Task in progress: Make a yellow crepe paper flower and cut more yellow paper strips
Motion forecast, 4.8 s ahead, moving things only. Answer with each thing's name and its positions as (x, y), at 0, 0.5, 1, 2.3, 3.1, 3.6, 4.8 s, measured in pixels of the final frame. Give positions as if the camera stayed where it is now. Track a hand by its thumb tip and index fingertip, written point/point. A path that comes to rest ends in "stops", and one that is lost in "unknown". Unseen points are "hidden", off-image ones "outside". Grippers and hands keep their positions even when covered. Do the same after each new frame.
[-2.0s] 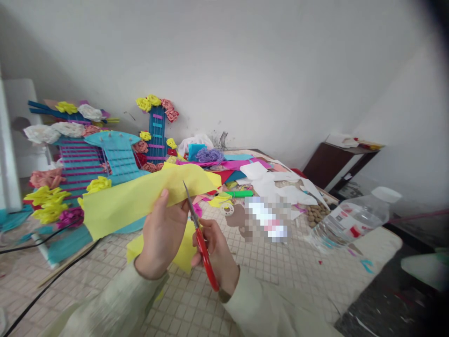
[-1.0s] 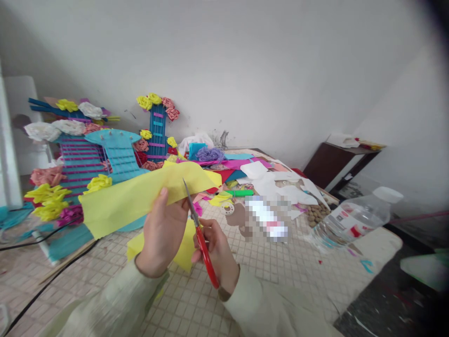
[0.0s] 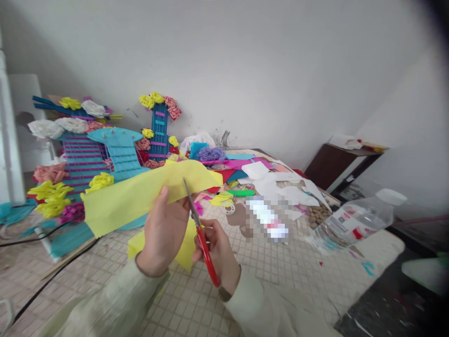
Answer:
long yellow crepe paper strip: (145, 194) (145, 194) (147, 195) (150, 196) (154, 197) stops
left hand: (168, 184)/(176, 169) (168, 184)/(176, 168) (169, 186)/(177, 169) (158, 185)/(175, 168) (167, 188)/(181, 173) (173, 190)/(184, 176) (173, 189)/(185, 177)

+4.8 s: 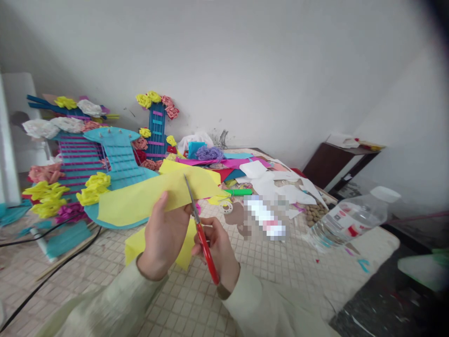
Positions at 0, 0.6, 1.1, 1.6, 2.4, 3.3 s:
right hand: (195, 228)/(199, 226) (192, 235)/(199, 227) (185, 243)/(201, 227) (187, 239)/(200, 228) (183, 246)/(201, 230) (188, 240)/(201, 229)

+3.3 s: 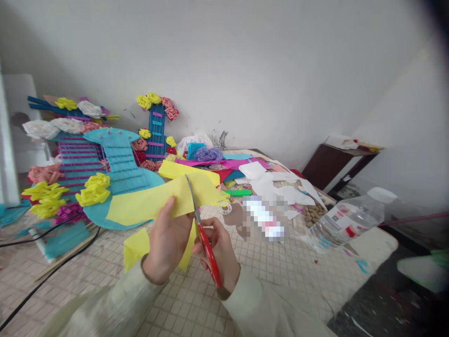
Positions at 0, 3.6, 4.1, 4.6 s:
red and yellow handled scissors: (202, 233) outside stops
long yellow crepe paper strip: (151, 202) (65, 283) (78, 272) (96, 273)
rectangular yellow crepe paper piece: (187, 251) (187, 251) (219, 276) (190, 268)
right hand: (186, 240)/(200, 229) (226, 237)/(227, 240) (235, 249)/(238, 244) (216, 234)/(222, 231)

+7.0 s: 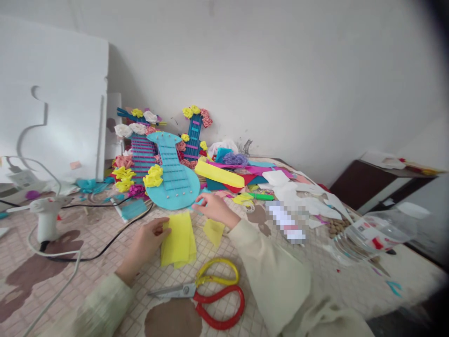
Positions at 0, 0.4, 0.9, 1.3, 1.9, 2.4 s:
long yellow crepe paper strip: (170, 240) (158, 235) (157, 233) (170, 234) (177, 238) (177, 240)
rectangular yellow crepe paper piece: (179, 237) (165, 232) (163, 229) (177, 231) (182, 236) (182, 238)
left hand: (171, 225)/(170, 221) (160, 221)/(155, 212) (155, 223)/(156, 214) (172, 222)/(172, 213) (173, 228)/(171, 216) (176, 236)/(179, 231)
right hand: (192, 210)/(196, 207) (228, 228)/(228, 231) (220, 233)/(227, 244) (223, 236)/(227, 245) (219, 233)/(222, 240) (218, 224)/(223, 222)

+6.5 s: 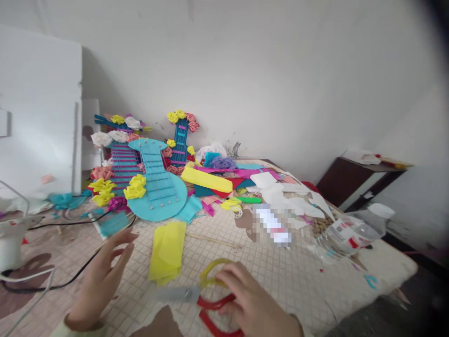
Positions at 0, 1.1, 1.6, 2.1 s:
red and yellow handled scissors: (203, 295) (240, 245) stops
folded yellow crepe paper roll: (207, 180) (204, 178) (207, 176) (209, 162)
right hand: (223, 304)/(213, 279) (206, 182)/(207, 176) (211, 177)/(212, 174) (210, 166)/(209, 166)

